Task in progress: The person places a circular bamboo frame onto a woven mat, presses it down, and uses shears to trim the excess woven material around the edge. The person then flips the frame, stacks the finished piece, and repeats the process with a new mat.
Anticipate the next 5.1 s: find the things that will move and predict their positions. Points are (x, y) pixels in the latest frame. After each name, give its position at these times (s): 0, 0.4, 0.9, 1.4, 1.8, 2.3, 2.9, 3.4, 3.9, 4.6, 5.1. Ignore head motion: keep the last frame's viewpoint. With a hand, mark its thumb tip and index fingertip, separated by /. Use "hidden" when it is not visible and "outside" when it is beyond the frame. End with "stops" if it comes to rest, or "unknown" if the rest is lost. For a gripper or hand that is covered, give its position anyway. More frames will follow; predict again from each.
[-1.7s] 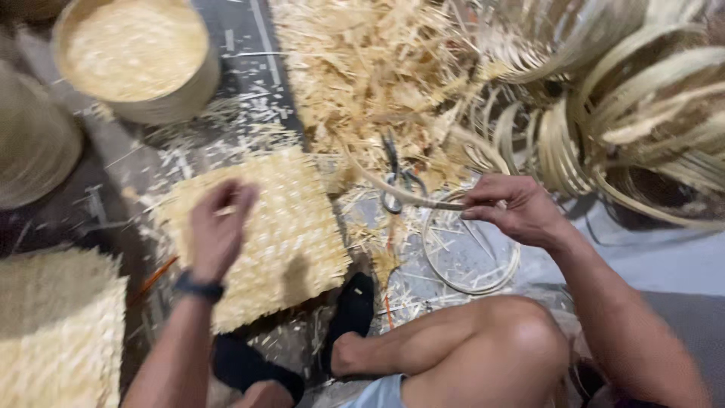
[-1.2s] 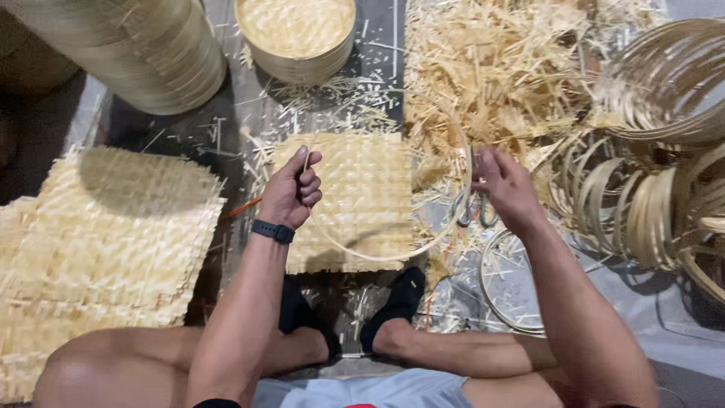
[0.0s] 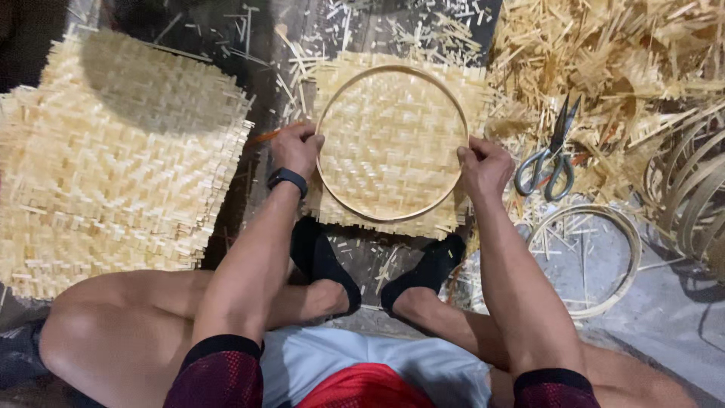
left hand: (319, 138)/(314, 132) (319, 138)/(313, 132) (320, 140)/(313, 134) (323, 142)/(317, 142) (390, 89)/(389, 72) (399, 69)/(398, 66) (400, 68)/(389, 83) (396, 72)/(388, 80) (395, 75)/(386, 81) (334, 94)/(332, 112) (340, 85)/(337, 114)
right hand: (463, 151)/(472, 140) (459, 157)/(466, 152) (461, 156)/(469, 153) (463, 162)/(468, 158) (358, 220)/(367, 174) (383, 155)/(388, 134) (459, 84)/(461, 98) (458, 92)/(450, 105) (451, 84)/(448, 103) (352, 79)/(388, 99) (367, 89)/(391, 67)

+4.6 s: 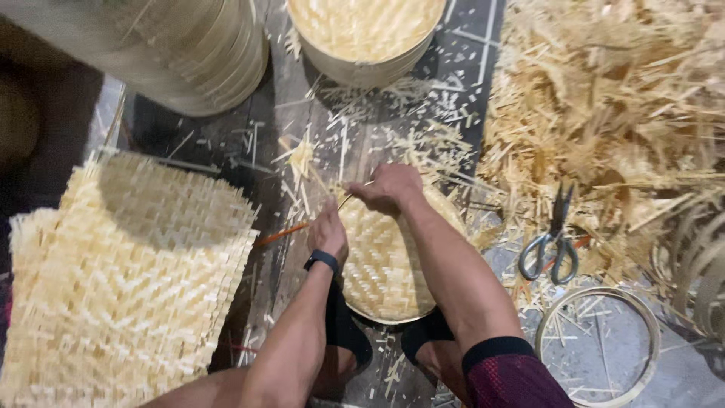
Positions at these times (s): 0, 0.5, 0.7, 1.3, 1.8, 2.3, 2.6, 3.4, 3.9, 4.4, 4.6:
circular bamboo hoop: (397, 249) (396, 249) (396, 242) (395, 238) (390, 214) (395, 206) (417, 231) (412, 248) (403, 255) (407, 248) (413, 250)
woven bamboo mat: (391, 252) (396, 251) (396, 242) (395, 238) (390, 214) (395, 206) (417, 231) (412, 248) (403, 255) (407, 248) (413, 250)
round wooden mold: hidden hidden hidden hidden hidden hidden (417, 228) (413, 246) (403, 253) (407, 248) (413, 250)
metal shears: (554, 239) (554, 239) (554, 239) (554, 239) (554, 239) (554, 239) (554, 239) (554, 239) (548, 220) (525, 286) (490, 261)
left hand: (331, 198)/(332, 208) (336, 189)/(337, 209) (334, 184)/(336, 208) (343, 203)/(322, 194) (330, 200)/(328, 202) (306, 193)/(322, 194) (333, 200)/(349, 200) (390, 255)/(381, 219) (436, 239)/(393, 215) (444, 269)/(429, 219) (442, 280)/(439, 228)
right hand: (346, 190)/(382, 200) (359, 202)/(382, 176) (356, 306)/(362, 263) (394, 280)/(396, 254) (490, 256)/(501, 240) (509, 213)/(482, 208) (504, 228)/(480, 222) (429, 245)/(430, 212) (525, 245)/(556, 236) (512, 285)/(526, 286) (486, 270)/(497, 262)

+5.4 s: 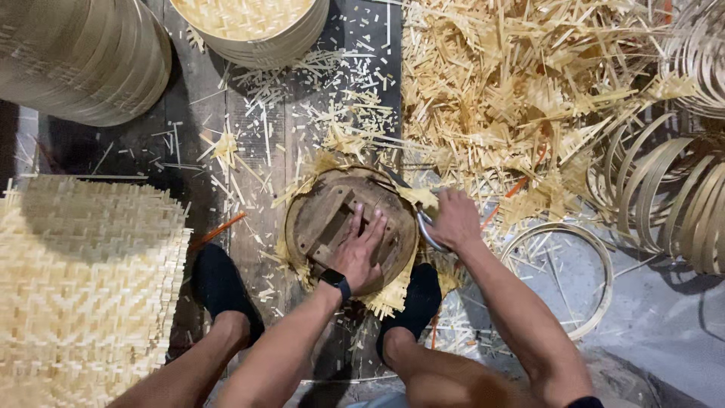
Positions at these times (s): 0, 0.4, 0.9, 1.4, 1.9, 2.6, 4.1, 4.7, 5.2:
metal shears: (417, 211) (421, 208) (416, 201) (418, 211) (427, 208) (423, 213) (428, 232) (427, 225) (427, 213)
left hand: (375, 266)/(383, 214) (360, 272)/(383, 230) (392, 248)/(354, 214) (387, 270)/(363, 224) (368, 285)/(365, 232) (386, 248)/(346, 213) (383, 276)/(375, 221) (379, 281)/(378, 227) (365, 290)/(375, 236)
right hand: (425, 217)/(444, 199) (427, 221)/(444, 200) (435, 224)/(438, 196) (427, 228)/(441, 208) (436, 214)/(444, 212) (423, 225)/(438, 205) (425, 243)/(443, 232) (432, 223)/(451, 226) (449, 225)/(452, 224)

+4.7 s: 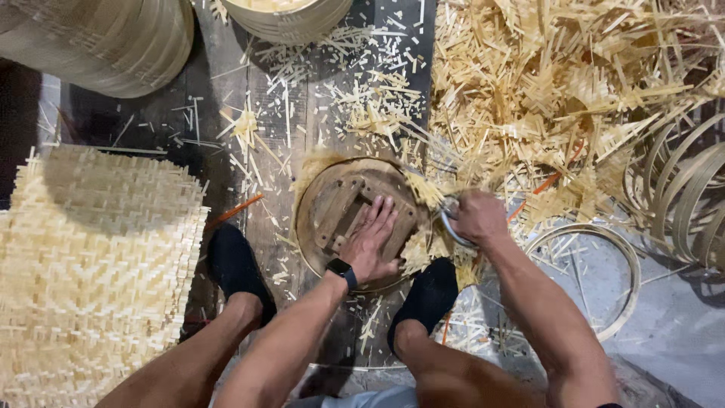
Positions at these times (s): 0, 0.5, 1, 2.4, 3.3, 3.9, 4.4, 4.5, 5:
metal shears: (446, 210) (447, 198) (438, 195) (437, 197) (420, 178) (448, 184) (568, 288) (532, 292) (548, 169)
left hand: (393, 264)/(396, 210) (379, 272)/(392, 218) (416, 228)/(370, 198) (415, 255)/(384, 207) (381, 284)/(387, 227) (352, 286)/(381, 244) (368, 281)/(392, 242) (368, 281)/(391, 243) (363, 280)/(386, 243)
right hand: (450, 208)/(470, 211) (468, 211)/(471, 210) (447, 207)/(465, 197) (442, 200)/(463, 194) (439, 192)/(457, 193) (465, 189)/(473, 189) (555, 290)/(564, 285) (547, 290)/(566, 285) (544, 171)/(570, 191)

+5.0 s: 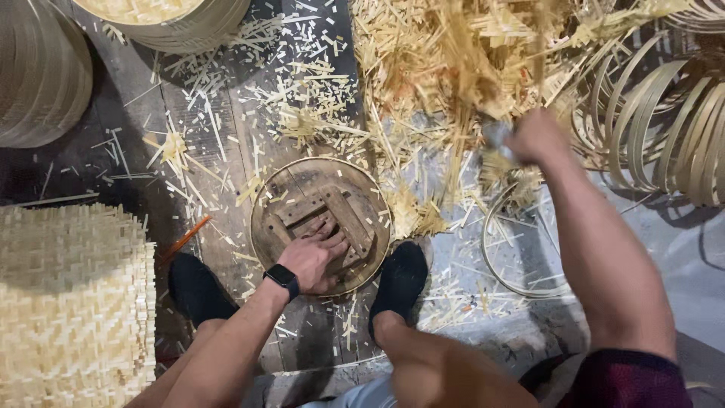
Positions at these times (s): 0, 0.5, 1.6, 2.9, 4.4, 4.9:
circular bamboo hoop: (321, 227) (320, 227) (320, 228) (319, 212) (223, 174) (282, 203)
woven bamboo mat: hidden hidden hidden hidden (222, 175) (281, 204)
round wooden mold: (321, 227) (321, 227) (322, 230) (322, 213) (380, 233) (289, 190)
metal shears: (495, 133) (501, 92) (440, 149) stops
left hand: (329, 282)/(346, 240) (337, 278)/(347, 240) (306, 166)/(297, 164) (315, 273)/(312, 278) (119, 192)/(155, 219) (211, 177)/(199, 167)
right hand: (488, 136)/(518, 151) (483, 108)/(509, 120) (381, 208)/(387, 206) (389, 225)/(392, 223) (421, 219)/(395, 204) (376, 245)/(374, 249)

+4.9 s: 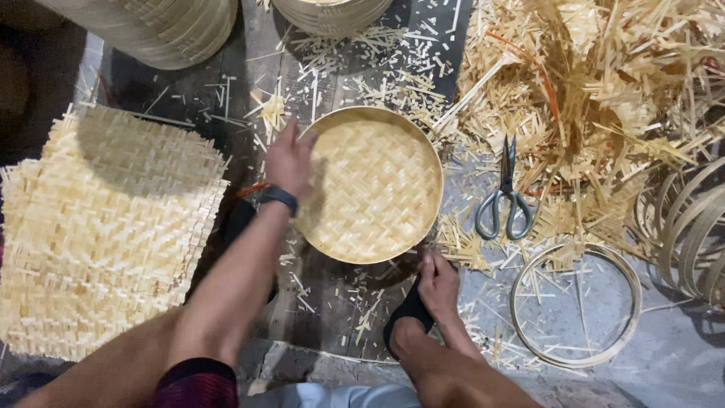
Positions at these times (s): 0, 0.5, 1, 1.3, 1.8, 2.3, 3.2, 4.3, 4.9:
circular bamboo hoop: (366, 185) (379, 173) outside outside outside outside stops
woven bamboo mat: (366, 185) (377, 173) outside outside outside outside stops
woven bamboo mat: (127, 204) (127, 204) (127, 204) (127, 204) (127, 204) (128, 200) (131, 202) (252, 100) (388, 182)
left hand: (319, 139)/(309, 128) (381, 268)/(395, 238) (348, 74)/(359, 76) outside (323, 13)/outside (204, 212)/(162, 188) (204, 224)/(148, 195) (262, 230)/(263, 225) (321, 181)/(308, 182)
right hand: (427, 257)/(422, 261) (427, 262)/(426, 262) (419, 256)/(420, 253) (418, 261)/(418, 256) (421, 256)/(420, 252) (419, 255)/(419, 254) (421, 258)/(420, 257) (429, 244)/(427, 244) (446, 215)/(450, 213)

